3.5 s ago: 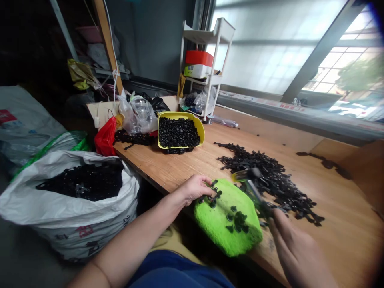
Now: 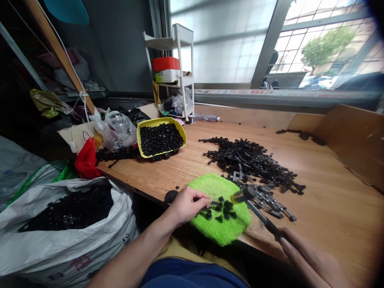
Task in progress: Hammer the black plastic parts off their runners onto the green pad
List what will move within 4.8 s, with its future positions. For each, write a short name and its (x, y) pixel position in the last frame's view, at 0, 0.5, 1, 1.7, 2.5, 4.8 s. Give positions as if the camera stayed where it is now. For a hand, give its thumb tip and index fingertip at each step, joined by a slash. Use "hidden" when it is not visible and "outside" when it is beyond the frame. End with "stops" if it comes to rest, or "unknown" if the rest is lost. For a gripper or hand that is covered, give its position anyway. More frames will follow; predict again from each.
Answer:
yellow-tipped hammer with black handle: hidden (270, 220) (266, 223) (292, 210) (288, 213) (278, 216)
black plastic runner with parts: (211, 208) (211, 207) (211, 208) (203, 197) (210, 178) (213, 189)
left hand: (210, 201)/(213, 203) (210, 200)/(212, 203) (209, 202)/(213, 208) (205, 192)/(206, 198) (214, 180)/(211, 176) (218, 188)/(213, 184)

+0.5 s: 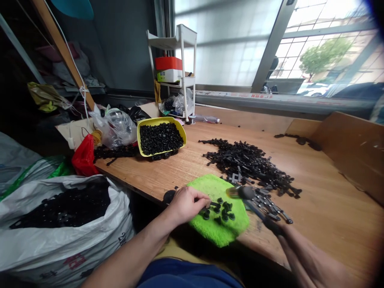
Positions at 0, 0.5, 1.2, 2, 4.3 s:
yellow-tipped hammer with black handle: (268, 222) (264, 225) (289, 212) (285, 215) (275, 218)
black plastic runner with parts: (211, 207) (210, 208) (203, 197) (210, 178) (212, 190)
left hand: (209, 200)/(212, 203) (209, 202)/(212, 208) (204, 192)/(206, 198) (213, 181)/(211, 177) (217, 189)/(213, 185)
right hand: (284, 245)/(272, 224) (279, 249)/(267, 224) (294, 226)/(283, 227) (290, 227)/(281, 226) (279, 234)/(276, 232)

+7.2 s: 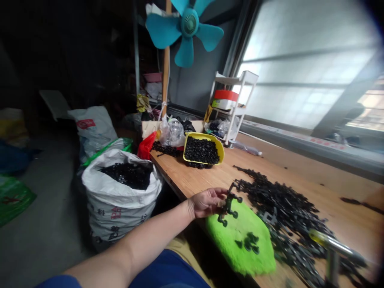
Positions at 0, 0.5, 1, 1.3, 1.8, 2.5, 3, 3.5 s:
yellow-tipped hammer with black handle: hidden hidden (328, 278) (335, 281) (340, 285) (338, 285) stops

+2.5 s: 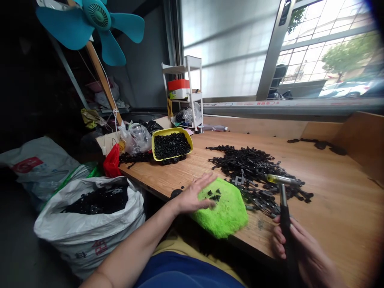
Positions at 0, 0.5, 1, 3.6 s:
yellow-tipped hammer with black handle: (284, 212) (284, 212) (284, 210) (299, 212)
left hand: (215, 204)/(217, 179) (205, 199)/(205, 198) (209, 195)/(209, 196) (249, 193)/(252, 196)
right hand: (289, 225)/(280, 221) (288, 223)/(280, 220) (290, 225)/(279, 219) (300, 224)/(291, 219)

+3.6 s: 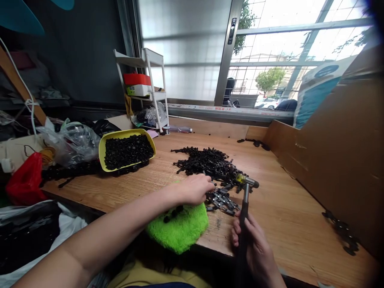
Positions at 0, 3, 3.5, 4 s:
yellow-tipped hammer with black handle: (245, 208) hidden hidden (198, 211)
left hand: (207, 199)/(210, 200) (159, 207)/(157, 205) stops

